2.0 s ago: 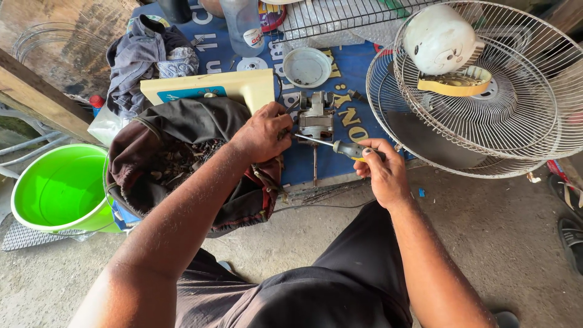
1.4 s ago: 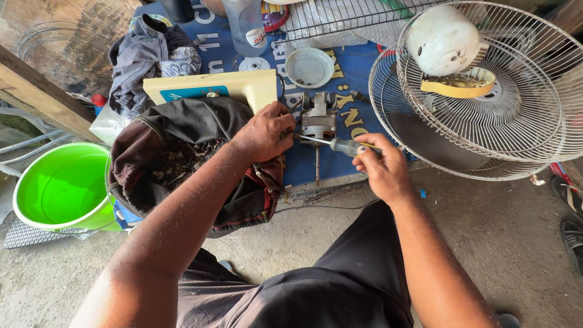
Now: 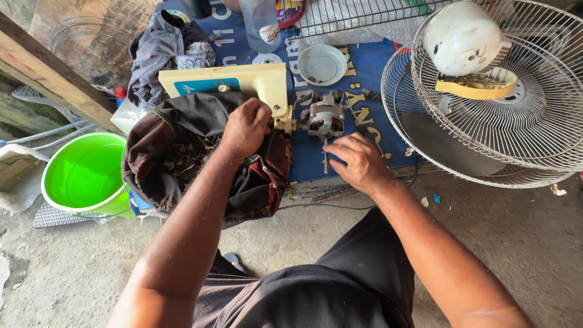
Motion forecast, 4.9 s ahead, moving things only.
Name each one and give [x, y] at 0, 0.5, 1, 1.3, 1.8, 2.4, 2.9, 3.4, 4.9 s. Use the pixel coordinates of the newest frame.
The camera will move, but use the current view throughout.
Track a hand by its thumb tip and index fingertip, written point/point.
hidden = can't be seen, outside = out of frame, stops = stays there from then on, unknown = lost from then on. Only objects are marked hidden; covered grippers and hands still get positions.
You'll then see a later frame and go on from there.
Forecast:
cream fan base with attached motor: [272, 92] [273, 89] [273, 90] [266, 80] [287, 102] [285, 106] [282, 104] [278, 109] [290, 104]
left hand: [264, 112]/[265, 116] [297, 120]/[280, 106] [302, 119]/[290, 101] [305, 112]/[295, 100] [277, 141]/[281, 129] [279, 134]/[281, 125] [269, 126]/[267, 118] [260, 152]/[252, 151] [273, 136]/[264, 135]
right hand: [331, 163]/[326, 148] [333, 157]/[329, 156] [326, 145]/[317, 149] [331, 136]/[317, 139] [294, 181]/[274, 175] [261, 193]/[260, 179] [293, 133]/[290, 127] [297, 139]/[291, 139] [308, 142]/[309, 139]

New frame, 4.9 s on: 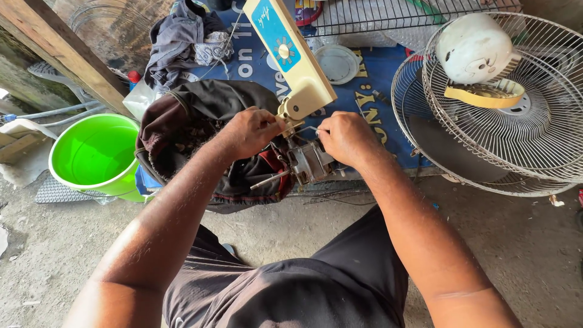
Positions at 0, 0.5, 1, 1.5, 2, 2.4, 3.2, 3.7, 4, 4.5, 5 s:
left hand: [286, 126]/[276, 125] [286, 144]/[278, 110] [283, 142]/[275, 115] [268, 135]/[274, 119] [280, 140]/[282, 133] [289, 127]/[290, 116] [303, 134]/[299, 124] [306, 129]/[296, 122] [303, 126]/[297, 123] [293, 132]/[302, 127] [300, 135]/[301, 123]
right hand: [319, 135]/[321, 132] [320, 135]/[320, 130] [317, 131]/[317, 128] [315, 132]/[314, 131] [307, 126]/[308, 116] [299, 129]/[301, 122] [303, 138]/[306, 136] [302, 139]/[305, 137] [302, 139]/[306, 136] [303, 130]/[306, 126] [307, 130]/[304, 126]

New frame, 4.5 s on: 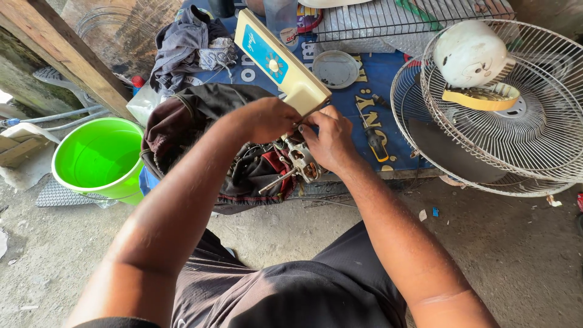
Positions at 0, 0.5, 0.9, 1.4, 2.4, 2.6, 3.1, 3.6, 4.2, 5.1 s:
left hand: [292, 129]/[302, 125] [299, 132]/[301, 121] [298, 131]/[303, 115] [292, 136]/[293, 128] [289, 142]/[282, 135] [289, 143]/[276, 133] [286, 143]/[268, 126] [287, 144]/[271, 122] [288, 141]/[275, 121] [288, 144]/[275, 126]
right hand: [303, 128]/[306, 123] [306, 127]/[304, 124] [304, 126]/[308, 113] [297, 133]/[294, 123] [295, 132]/[289, 128] [294, 126]/[293, 119] [295, 126]/[296, 119] [296, 128]/[296, 119] [294, 128]/[295, 121] [296, 131]/[298, 125]

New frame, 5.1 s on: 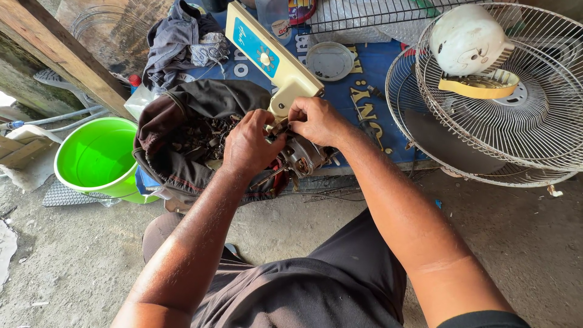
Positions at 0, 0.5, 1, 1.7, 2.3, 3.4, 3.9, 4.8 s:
gray and yellow screwdriver: [368, 130] [368, 130] [368, 130] [368, 130] [374, 128] [327, 163] [322, 158] [320, 157]
left hand: [284, 140]/[270, 121] [284, 140]/[269, 122] [283, 140]/[268, 123] [283, 139]/[267, 127] [285, 135]/[278, 115] [286, 135]/[292, 131] stops
right hand: [291, 126]/[293, 121] [291, 126]/[293, 122] [289, 126]/[291, 123] [296, 129]/[286, 124] [367, 150]/[372, 133] [348, 184]/[344, 162] [343, 174]/[338, 154] [332, 177]/[336, 152]

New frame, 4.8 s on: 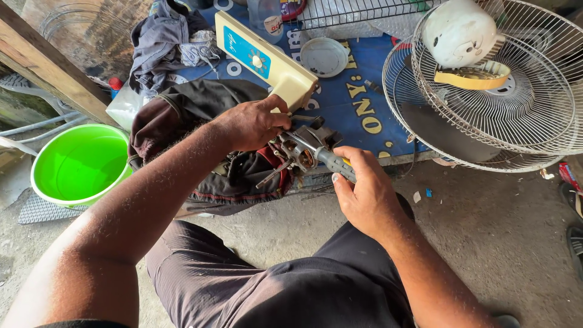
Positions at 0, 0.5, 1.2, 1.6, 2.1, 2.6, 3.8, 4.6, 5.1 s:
left hand: [278, 137]/[287, 129] [278, 134]/[286, 128] [270, 131]/[281, 109] [270, 133]/[275, 113] [274, 143]/[281, 107] [325, 178]/[330, 150] [257, 142]/[264, 108] stops
right hand: [336, 175]/[339, 150] [329, 178]/[337, 158] [326, 174]/[332, 157] [328, 161]/[338, 160] [323, 164]/[344, 169] [324, 160]/[341, 157] [336, 173]/[343, 156] [334, 160]/[350, 164] [327, 175]/[327, 156]

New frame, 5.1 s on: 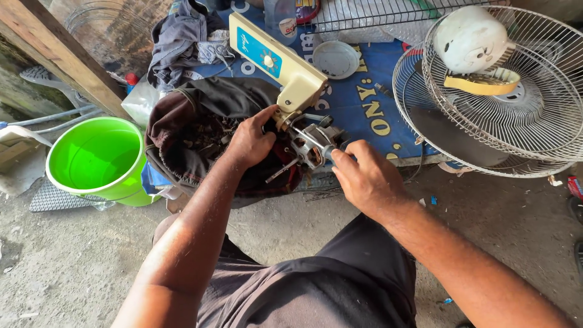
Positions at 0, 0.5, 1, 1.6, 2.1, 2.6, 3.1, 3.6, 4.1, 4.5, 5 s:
right hand: [335, 172]/[335, 153] [334, 155]/[338, 162] [329, 176]/[327, 158] [336, 183]/[326, 164] [335, 168]/[332, 154] [328, 159]/[328, 145] [332, 175]/[317, 160] [327, 168]/[327, 146] [331, 166]/[327, 155] [333, 184]/[325, 159] [340, 170]/[332, 160]

